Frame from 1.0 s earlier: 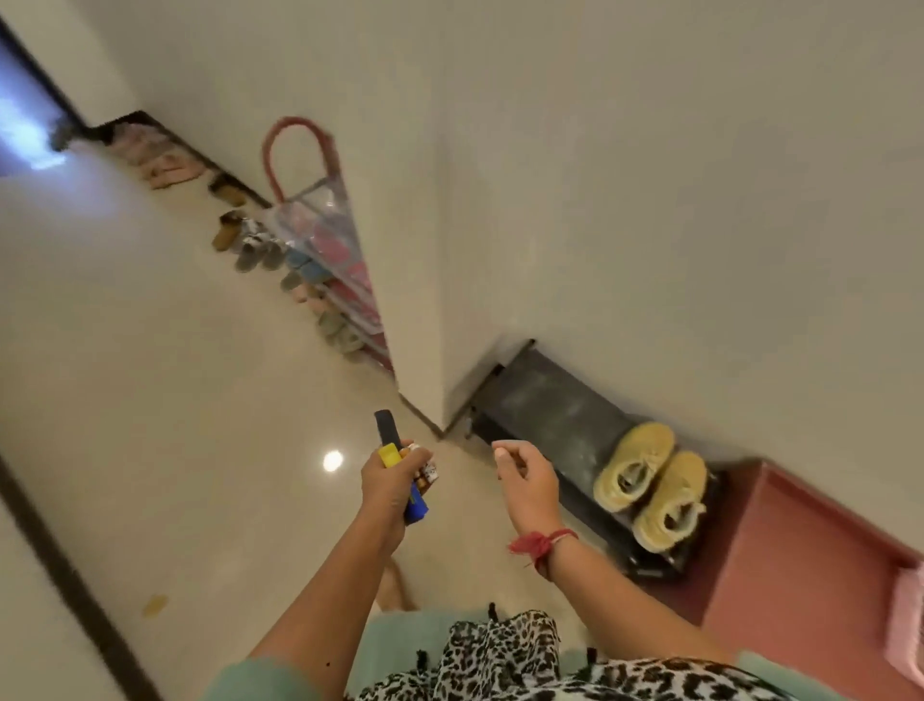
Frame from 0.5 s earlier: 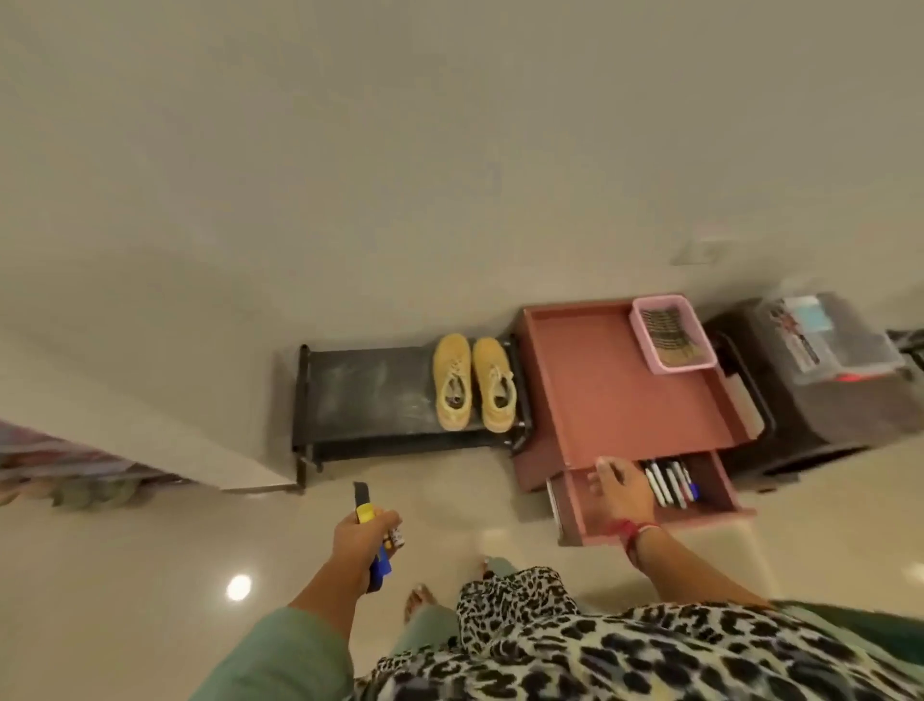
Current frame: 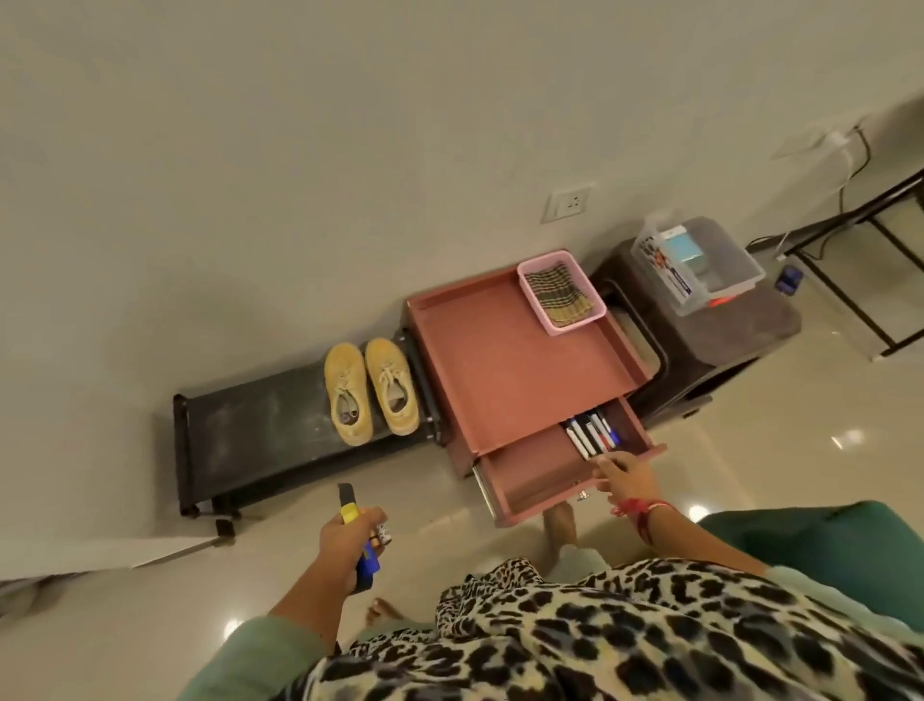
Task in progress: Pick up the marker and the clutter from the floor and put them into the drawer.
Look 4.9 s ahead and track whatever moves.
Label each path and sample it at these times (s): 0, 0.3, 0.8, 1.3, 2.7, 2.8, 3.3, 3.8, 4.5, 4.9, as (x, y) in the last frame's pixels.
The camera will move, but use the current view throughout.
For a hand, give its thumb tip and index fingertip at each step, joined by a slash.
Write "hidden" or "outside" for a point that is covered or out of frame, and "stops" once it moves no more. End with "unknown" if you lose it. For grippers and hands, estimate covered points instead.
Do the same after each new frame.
blue glue stick with yellow cap: (360, 538) (505, 482) (542, 474) (535, 484) (531, 472) (533, 473) (524, 472) (519, 473) (526, 469) (546, 464)
long black strap-like item: (351, 513) (495, 474) (526, 457) (523, 470) (528, 462) (529, 462) (522, 471) (517, 478) (527, 474) (531, 470)
gold battery: hidden hidden (547, 478) (542, 486) (537, 475) (538, 477) (569, 445) stops
white battery: (383, 533) (527, 473) (558, 460) (543, 462) (577, 435) stops
white battery: hidden hidden (554, 464) (537, 466) (539, 455) (542, 456) (568, 442) stops
left hand: (384, 519)/(373, 523) (520, 468)/(512, 471) (550, 457)/(542, 455) (540, 469)/(536, 472) (545, 461)/(540, 462) (550, 458)/(541, 465) (529, 465)/(531, 456) (522, 465)/(522, 460) (527, 460)/(533, 459) (533, 441)/(534, 462)
right hand: (600, 461)/(592, 466) (634, 408)/(628, 412) (576, 451)/(566, 449) (548, 471)/(542, 465) (546, 466)/(543, 462) (546, 469)/(543, 461) (572, 448)/(575, 447) (533, 438)/(545, 441) (549, 457)/(551, 453) (553, 471)/(554, 469)

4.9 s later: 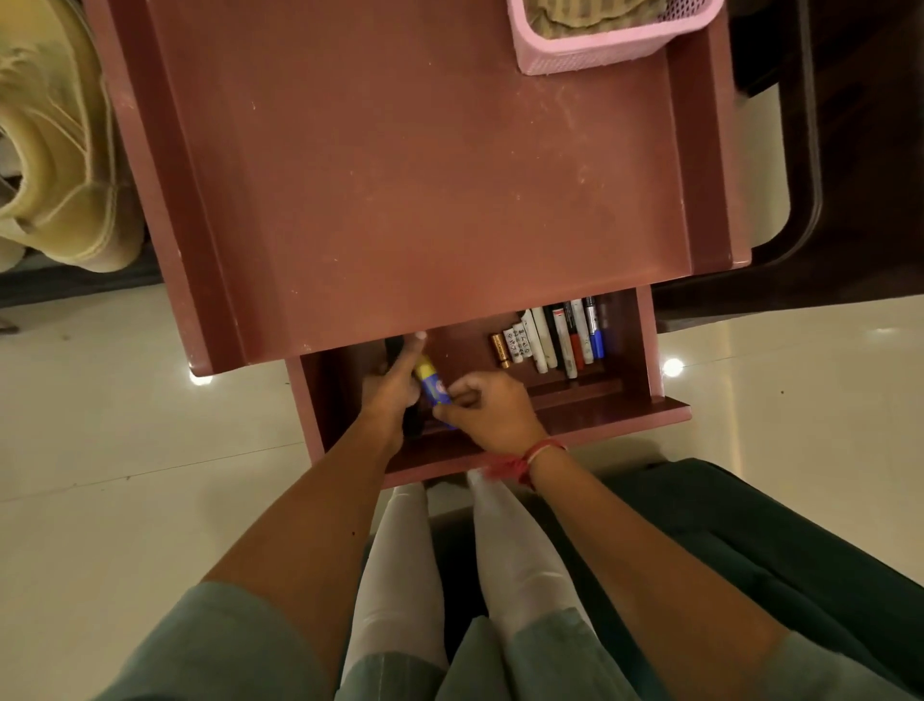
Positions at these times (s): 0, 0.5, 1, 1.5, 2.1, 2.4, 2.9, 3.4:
blue glue stick with yellow cap: (433, 386) (489, 351) stops
long black strap-like item: (406, 387) (397, 393) (409, 388) (401, 373) (420, 369) (440, 364) (447, 362) (442, 372)
small round pink container: hidden (403, 390) (428, 379) (468, 352) stops
left hand: (423, 334)/(419, 370) (397, 384)/(409, 371) (428, 374)/(433, 365) (406, 340)/(410, 339) (389, 344)/(386, 355) (375, 369)/(383, 367) (382, 396)/(380, 381) (411, 503)/(381, 392)
right hand: (437, 409)/(445, 399) (484, 371)/(510, 356) (420, 399)/(423, 369) (463, 363)/(475, 336) (428, 379)/(441, 376) (449, 368)/(452, 368) (466, 365)/(458, 364) (508, 468)/(511, 391)

